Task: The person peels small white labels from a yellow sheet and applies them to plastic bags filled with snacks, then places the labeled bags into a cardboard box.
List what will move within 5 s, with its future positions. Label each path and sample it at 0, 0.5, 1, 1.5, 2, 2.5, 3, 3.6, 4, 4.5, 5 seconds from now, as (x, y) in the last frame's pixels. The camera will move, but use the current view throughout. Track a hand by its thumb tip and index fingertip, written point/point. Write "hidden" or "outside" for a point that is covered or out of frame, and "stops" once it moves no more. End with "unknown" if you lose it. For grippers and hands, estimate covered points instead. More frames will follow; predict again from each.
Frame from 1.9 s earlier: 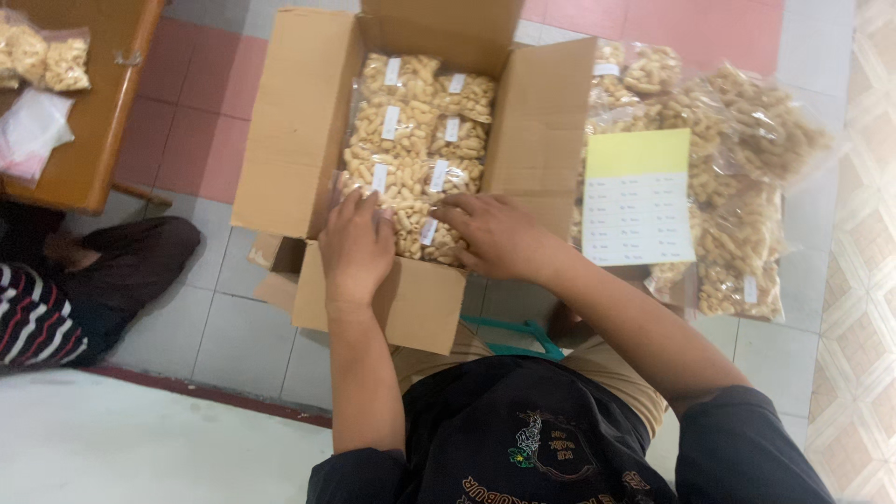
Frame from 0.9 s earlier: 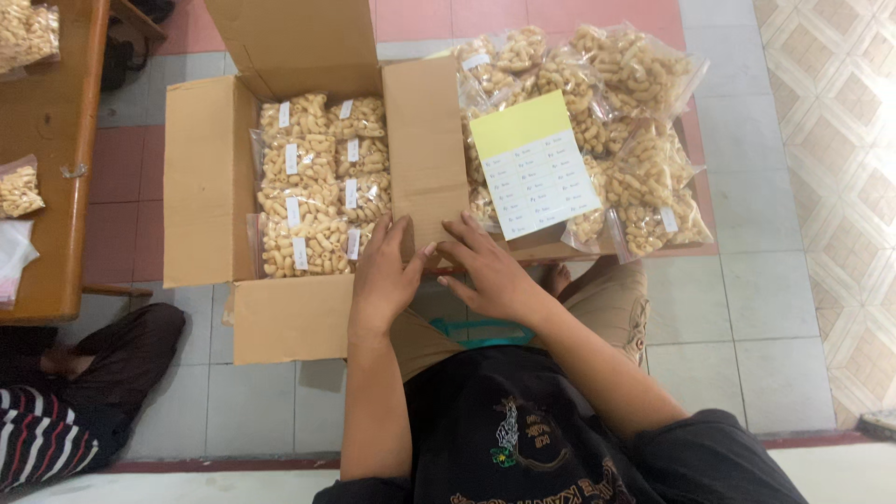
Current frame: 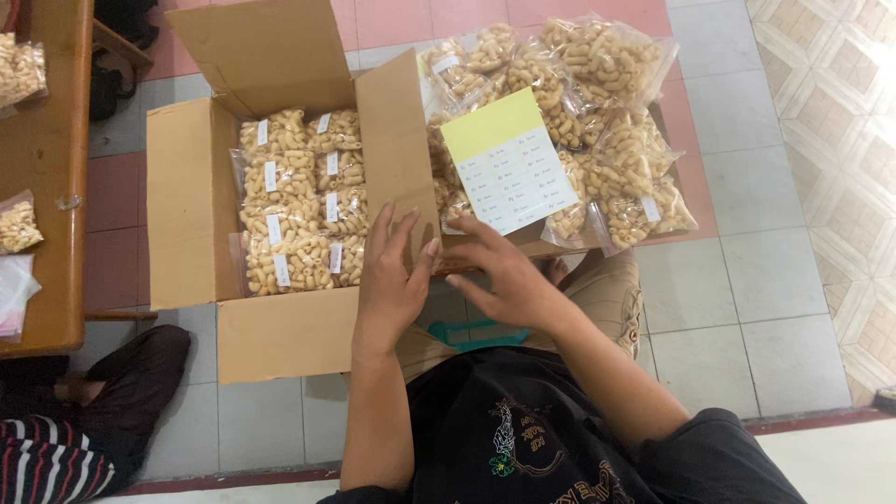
clear zip bag of snacks: (613, 60) (613, 60) (613, 60) (595, 58) (600, 170) (524, 242) (538, 227) (547, 236) (530, 262) stops
left hand: (434, 242)/(418, 216) (529, 268)/(538, 254) (562, 273)/(566, 253) (563, 271)/(571, 255) (529, 246)/(504, 208) (502, 254)/(489, 234) (514, 257)/(498, 228) (542, 270)/(492, 198) (531, 260)/(528, 251) (501, 242)/(501, 237) (516, 245)/(509, 237)
right hand: (451, 280)/(441, 261) (552, 215)/(552, 189) (630, 99)/(664, 70) (613, 67)/(635, 63) (634, 178)/(664, 124) (550, 226)/(546, 169) (575, 192)/(573, 194) (564, 235)/(575, 223) (541, 251)/(554, 239) (548, 228)/(555, 224) (531, 255)/(542, 234)

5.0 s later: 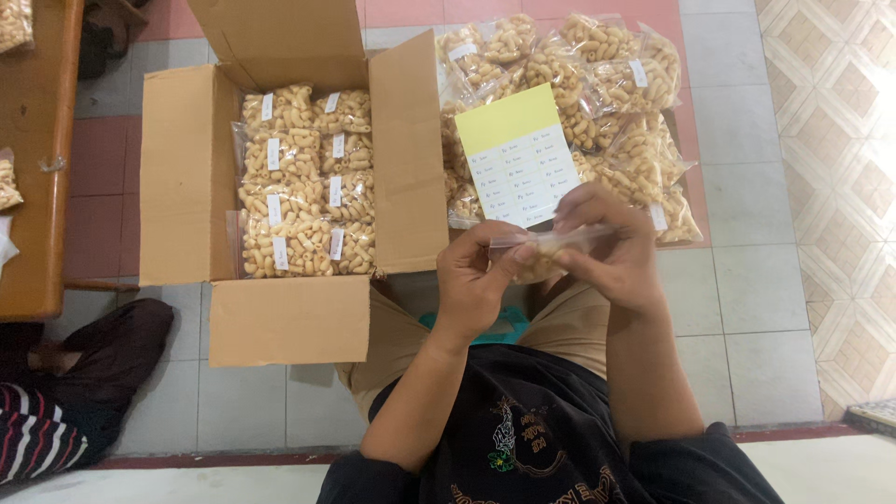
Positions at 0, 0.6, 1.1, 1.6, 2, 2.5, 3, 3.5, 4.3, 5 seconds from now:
clear zip bag of snacks: (543, 258) (550, 258) (538, 256) (539, 254) (542, 252) (544, 255) (539, 254) (546, 272) (560, 260) (560, 272)
left hand: (535, 243)/(529, 234) (547, 256)/(534, 244) (533, 250)/(522, 247) (534, 250)/(523, 247) (524, 246)/(524, 242) (519, 248)/(516, 239) (501, 247)/(506, 244) (529, 259)/(527, 250) (533, 254)/(527, 250) (559, 254)/(554, 248)
right hand: (549, 255)/(561, 234) (539, 248)/(554, 247) (549, 249)/(564, 244) (563, 254)/(580, 245) (581, 240)/(592, 236) (588, 246)/(603, 238) (588, 238)/(602, 233) (551, 265)/(561, 257) (601, 225)/(594, 228) (558, 260)/(572, 255)

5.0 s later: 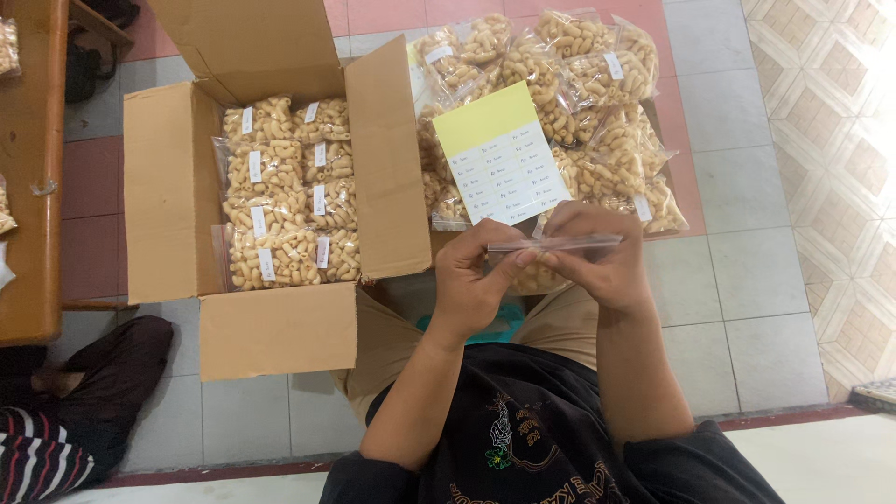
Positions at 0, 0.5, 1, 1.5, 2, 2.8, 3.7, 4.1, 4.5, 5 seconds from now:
clear zip bag of snacks: (540, 269) (536, 266) (547, 254) (552, 229) (544, 209) (529, 215) (567, 89) stops
clear zip bag of snacks: (560, 208) (560, 208) (560, 208) (560, 208) (560, 208) (560, 208) (560, 208) (560, 208) (565, 203) (619, 187)
left hand: (534, 251)/(529, 245) (533, 253)/(523, 248) (518, 245)/(527, 240) (541, 246)/(524, 201) (548, 255)/(521, 207) (534, 234)/(513, 204) (514, 233)/(517, 218) (514, 230)/(518, 215) (512, 237)/(516, 221) (500, 241)/(505, 224)
right hand: (534, 256)/(549, 251) (530, 251)/(543, 253) (598, 229)/(580, 230) (566, 241)/(575, 213) (552, 250)/(558, 211) (546, 262)/(556, 204) (621, 84)/(643, 67) (590, 218)/(608, 188) (554, 235)/(558, 219) (668, 188)/(667, 181)

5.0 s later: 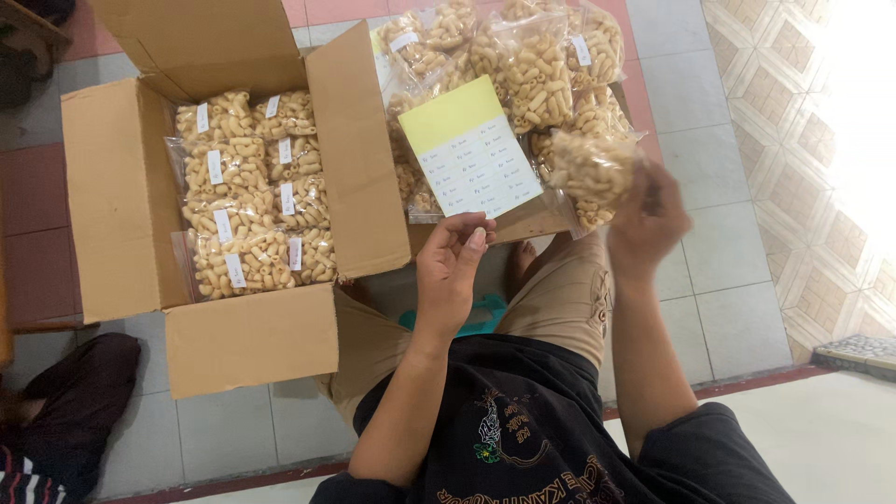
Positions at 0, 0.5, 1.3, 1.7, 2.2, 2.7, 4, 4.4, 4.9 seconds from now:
clear zip bag of snacks: (594, 171) (537, 267) (509, 233) (512, 242) (513, 243) (520, 252) (540, 261) (537, 258) (533, 256)
left hand: (480, 233)/(484, 215) (549, 298)/(525, 216) (463, 214)/(492, 218) (472, 219)/(490, 212) (492, 226)/(491, 220) (510, 246)/(505, 237) (507, 250)/(507, 244) (513, 250)/(513, 242) (525, 263)/(509, 246)
right hand: (642, 170)/(640, 163) (561, 236)/(584, 201) (545, 198)/(545, 202) (546, 197)/(548, 204) (536, 208)/(544, 217) (528, 238)/(539, 239) (555, 276)/(548, 234) (532, 244)/(545, 244) (541, 244)/(549, 247)

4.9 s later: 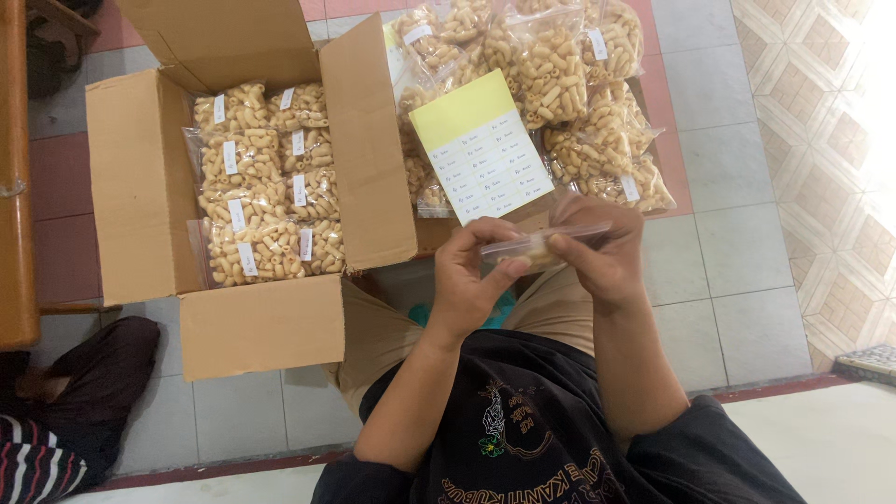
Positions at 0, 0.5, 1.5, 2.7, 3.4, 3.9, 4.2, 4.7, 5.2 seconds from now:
clear zip bag of snacks: (535, 252) (541, 231) (614, 133) stops
yellow sheet of white labels: (480, 148) (480, 148) (480, 148) (488, 171) (533, 164) (521, 210) (515, 207) (517, 208) (521, 193)
left hand: (529, 259)/(514, 242) (518, 251)/(519, 247) (511, 248)/(517, 226) (493, 240)/(502, 235) (468, 242)/(470, 226) (470, 225)/(470, 219) (461, 227)/(468, 229) (453, 226)/(468, 226) (478, 226)/(480, 220)
right hand: (547, 240)/(555, 244) (587, 221)/(577, 221) (620, 123)/(668, 99) (545, 176)/(550, 149) (594, 197)/(597, 167) (555, 245)/(559, 199) (557, 200)/(558, 205) (587, 195)/(581, 209) (595, 156)/(583, 168)

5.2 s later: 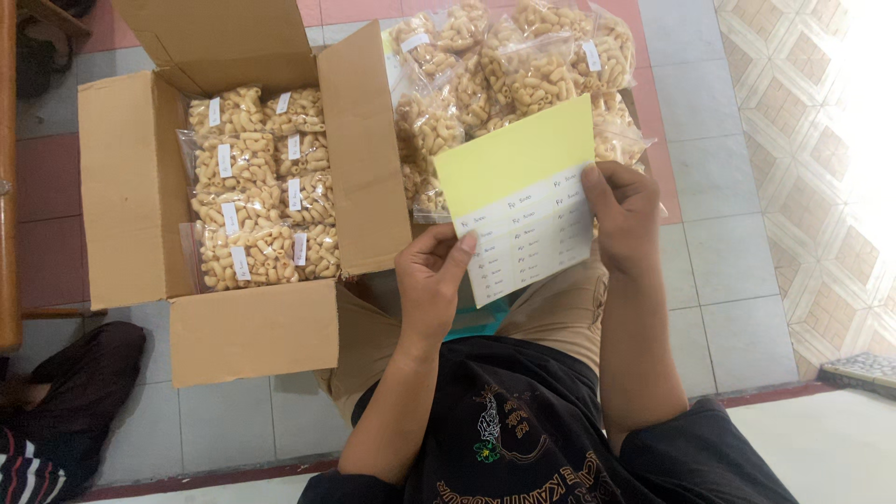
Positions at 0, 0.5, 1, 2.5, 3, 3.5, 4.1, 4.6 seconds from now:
yellow sheet of white labels: (519, 200) (491, 202) (504, 202) (471, 198) (465, 199) (469, 198) (489, 202) (496, 201)
left hand: (476, 233)/(478, 226) (468, 230)/(473, 225) (463, 232)/(474, 228) (449, 247)/(457, 236) (447, 245)/(464, 236) (450, 248)/(469, 235) (464, 249)/(466, 224) (453, 242)/(469, 229)
right hand: (590, 166)/(578, 177) (550, 197)/(560, 191) (489, 241)/(484, 231) (465, 239)/(463, 224) (461, 240)/(468, 227) (467, 236)/(472, 226) (471, 230)/(474, 232) (475, 232)/(477, 235)

